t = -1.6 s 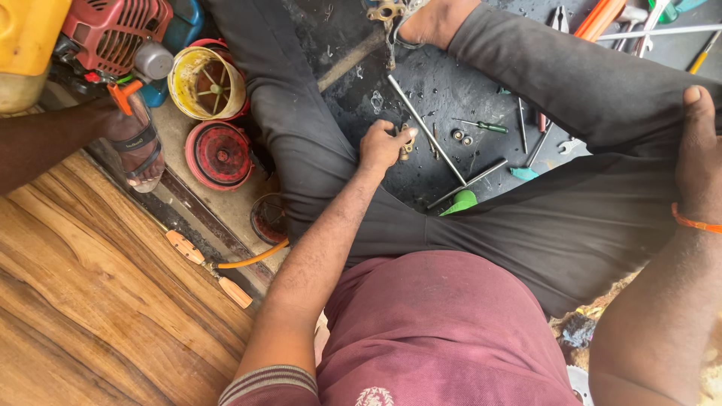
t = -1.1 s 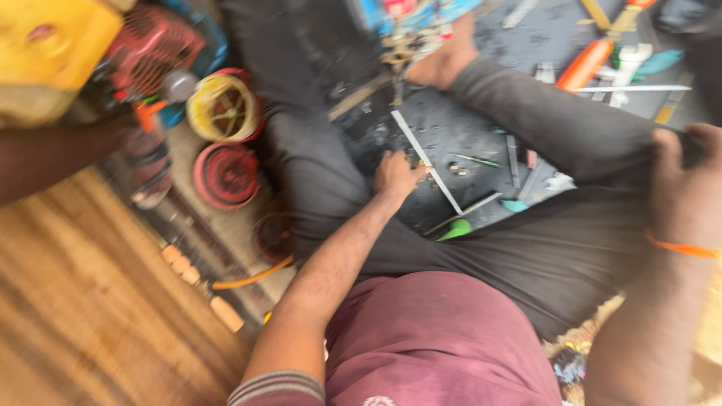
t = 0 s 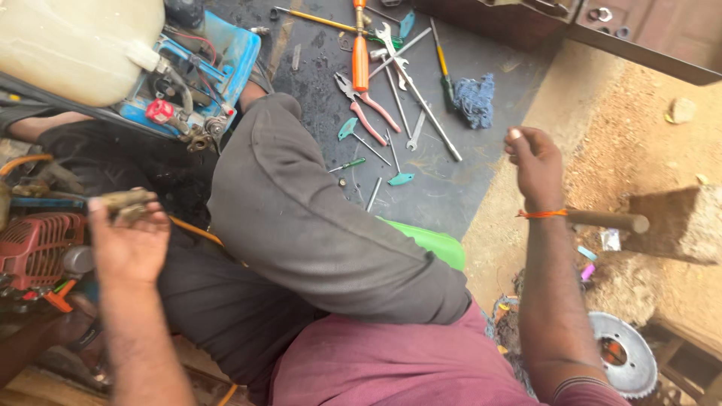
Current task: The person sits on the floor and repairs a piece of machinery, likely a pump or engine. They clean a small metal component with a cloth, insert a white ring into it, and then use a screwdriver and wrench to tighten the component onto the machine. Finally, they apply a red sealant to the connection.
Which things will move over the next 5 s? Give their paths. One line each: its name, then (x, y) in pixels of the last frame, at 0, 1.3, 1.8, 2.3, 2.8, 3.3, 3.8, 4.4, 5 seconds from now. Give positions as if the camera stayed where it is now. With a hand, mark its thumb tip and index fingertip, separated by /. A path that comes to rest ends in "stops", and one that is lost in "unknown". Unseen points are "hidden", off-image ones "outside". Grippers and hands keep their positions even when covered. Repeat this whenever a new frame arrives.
brass pump housing: (126, 204) outside outside outside outside outside outside outside (68, 274)
white oval gasket ring: hidden hidden hidden hidden hidden hidden hidden (185, 94) (260, 145)
left hand: (92, 199)/(138, 193) outside/(0, 334) outside outside outside outside outside outside outside/(88, 231)
right hand: (512, 131)/(509, 128) (387, 124)/(389, 102) (323, 58)/(326, 32) (261, 127)/(256, 104) (191, 100)/(187, 102) (184, 110)/(171, 103) (186, 117)/(171, 106) (191, 87)/(198, 90) (273, 153)/(270, 149)

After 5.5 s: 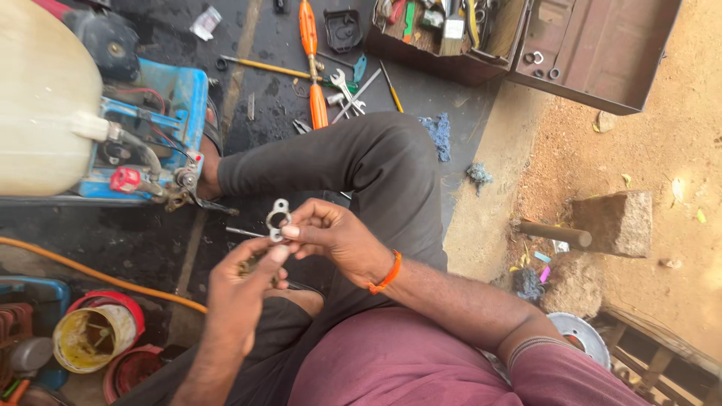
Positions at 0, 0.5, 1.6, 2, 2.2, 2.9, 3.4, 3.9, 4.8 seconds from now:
brass pump housing: (250, 266) (248, 262) (185, 227) (162, 233) (160, 234) (171, 241) (175, 255) (164, 266) (169, 262)
white oval gasket ring: (279, 220) (302, 225) hidden hidden hidden hidden hidden (180, 240) (189, 235)
blue cleaning rag: (437, 135) (437, 135) (253, 169) (211, 196) (201, 160) (194, 167) (205, 200) (231, 209) (205, 213)
left hand: (274, 251)/(278, 244) (278, 251)/(276, 243) (202, 214)/(177, 206) (179, 231)/(152, 205) (173, 212)/(154, 204) (178, 217)/(173, 218) (182, 233)/(168, 231) (175, 245)/(164, 244) (180, 244)/(172, 244)
right hand: (292, 230)/(291, 228) (316, 240)/(314, 234) (286, 197)/(267, 135) (242, 198)/(228, 173) (235, 168)/(239, 159) (207, 168)/(210, 163) (223, 215)/(220, 193) (237, 166)/(225, 182) (233, 210)/(215, 194)

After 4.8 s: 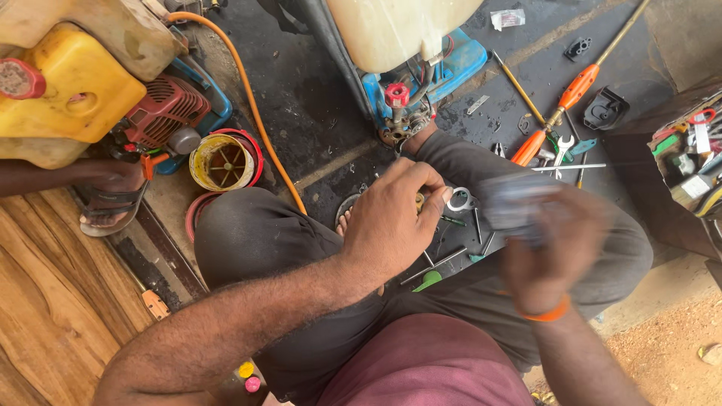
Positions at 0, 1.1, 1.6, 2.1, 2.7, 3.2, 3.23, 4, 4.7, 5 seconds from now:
brass pump housing: (420, 202) (416, 186) (419, 196) (417, 195) (430, 204) (428, 212) (428, 213) (392, 172) (424, 193) (420, 184)
white oval gasket ring: (458, 198) hidden hidden hidden (462, 216) (456, 225) (456, 224) (440, 164) (480, 174) (435, 171)
blue cleaning rag: (516, 206) (471, 237) (493, 204) (467, 186) (490, 198) (482, 215) (483, 213) (413, 237) (402, 255) (402, 255)
left hand: (444, 198)/(435, 191) (456, 188)/(452, 180) (459, 197)/(450, 198) (448, 192)/(448, 209) (458, 215)/(452, 208) (461, 220)/(454, 212) (461, 220)/(453, 212) (433, 163)/(421, 165) (433, 145)/(449, 165) (380, 126)/(438, 151)
right hand: (509, 212)/(526, 195) (479, 196)/(443, 196) (488, 194)/(501, 179) (449, 203)/(455, 181) (480, 205)/(494, 180) (468, 220)/(471, 199) (469, 216)/(472, 196) (409, 217)/(426, 208) (503, 172)/(496, 167) (447, 190)/(458, 183)

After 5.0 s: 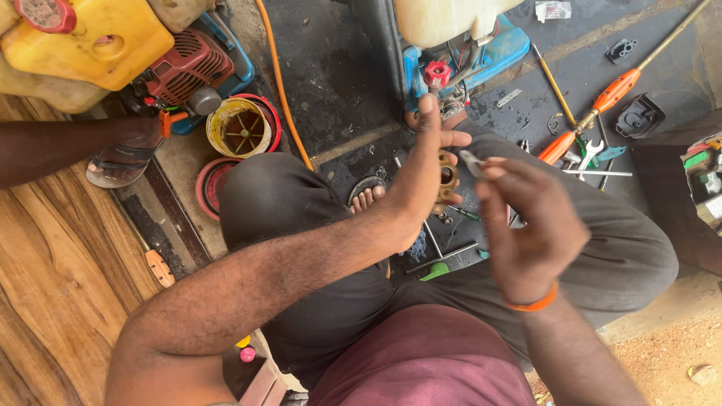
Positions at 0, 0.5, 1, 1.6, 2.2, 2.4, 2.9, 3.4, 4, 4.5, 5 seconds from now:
brass pump housing: (447, 177) (472, 176) (468, 173) (456, 185) (457, 188) (457, 188) (477, 235) (474, 207) (446, 145) (439, 146) (453, 143)
white oval gasket ring: (470, 162) (478, 168) (473, 149) hidden hidden hidden hidden (526, 206) hidden hidden hidden
small round valve insert: (442, 217) (442, 217) (442, 217) (442, 217) (442, 217) hidden hidden hidden hidden hidden (488, 168)
left hand: (417, 112)/(468, 146) (480, 146)/(484, 146) (485, 148)/(491, 159) (464, 142)/(473, 172) (464, 148)/(469, 173) (461, 145)/(468, 168) (493, 168)/(496, 190) (528, 206)/(509, 213) (464, 105)/(464, 127) (455, 96)/(452, 133) (468, 105)/(464, 136)
right hand: (480, 183)/(495, 177) (461, 184)/(480, 175) (461, 187)/(480, 172) (440, 190)/(467, 163) (455, 191)/(468, 166) (458, 192)/(464, 165) (474, 273)/(473, 209) (497, 250)/(526, 164) (455, 217)/(454, 200) (441, 216)/(435, 204) (501, 173)/(479, 157)

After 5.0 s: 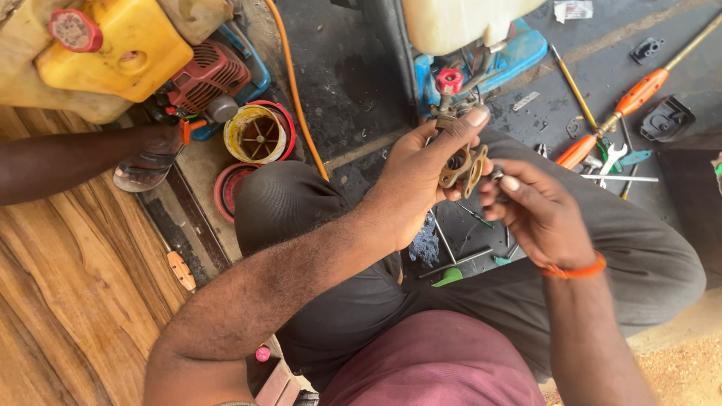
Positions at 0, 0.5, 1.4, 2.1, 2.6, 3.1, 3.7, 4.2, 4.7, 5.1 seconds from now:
brass pump housing: (460, 156) (462, 155) (458, 173) (471, 192) (469, 189) (467, 194) (476, 204) (482, 206) (465, 197) (461, 254)
small round valve insert: (496, 176) (481, 166) (531, 182) (491, 203) (471, 201) (470, 198) (480, 207) (484, 212) (470, 207) (468, 261)
left hand: (475, 119)/(472, 148) (467, 117)/(463, 144) (475, 133)/(475, 147) (463, 148)/(470, 138) (468, 160)/(460, 163) (454, 147)/(473, 139) (470, 160)/(472, 182) (487, 171)/(475, 186) (441, 148)/(473, 142) (471, 183)/(468, 168)
right hand: (510, 182)/(488, 166) (481, 190)/(495, 157) (548, 167)/(531, 164) (487, 215)/(501, 190) (469, 210)/(485, 191) (501, 211)/(511, 160) (487, 214)/(474, 170) (495, 211)/(480, 172) (482, 221)/(505, 161) (463, 275)/(468, 222)

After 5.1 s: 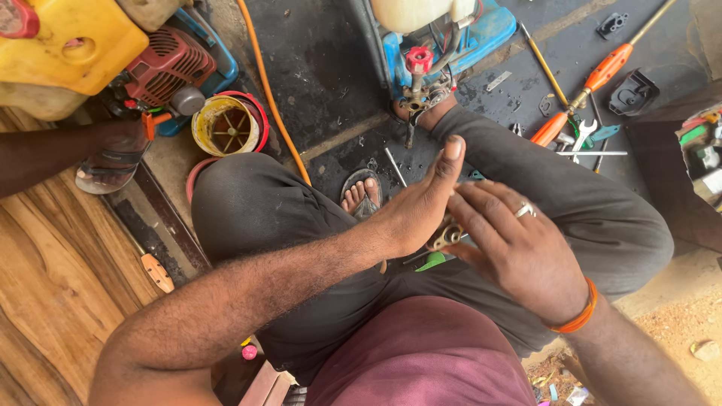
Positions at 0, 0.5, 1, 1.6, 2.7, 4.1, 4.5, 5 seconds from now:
brass pump housing: (447, 229) (435, 260) (430, 266) (442, 246) (441, 220) (428, 166) (408, 129) (409, 117)
small round valve insert: (453, 236) (446, 269) (437, 276) hidden hidden hidden hidden hidden
metal valve manifold with red knob: (420, 92) (420, 92) (420, 92) (420, 92) (420, 92) (414, 114) (407, 105) (416, 95)
left hand: (453, 154)/(452, 144) (451, 180)/(450, 252) (431, 193)/(447, 258) (431, 175)/(460, 214) (428, 173)/(451, 218) (414, 153)/(436, 159) (401, 118)/(422, 119) (389, 93)/(410, 100)
right hand: (449, 250)/(452, 195) (457, 266)/(441, 229) (469, 282)/(431, 255) (461, 276)/(437, 244) (448, 267)/(427, 238) (436, 77)/(434, 85) (449, 76)/(443, 88) (457, 64)/(452, 78)

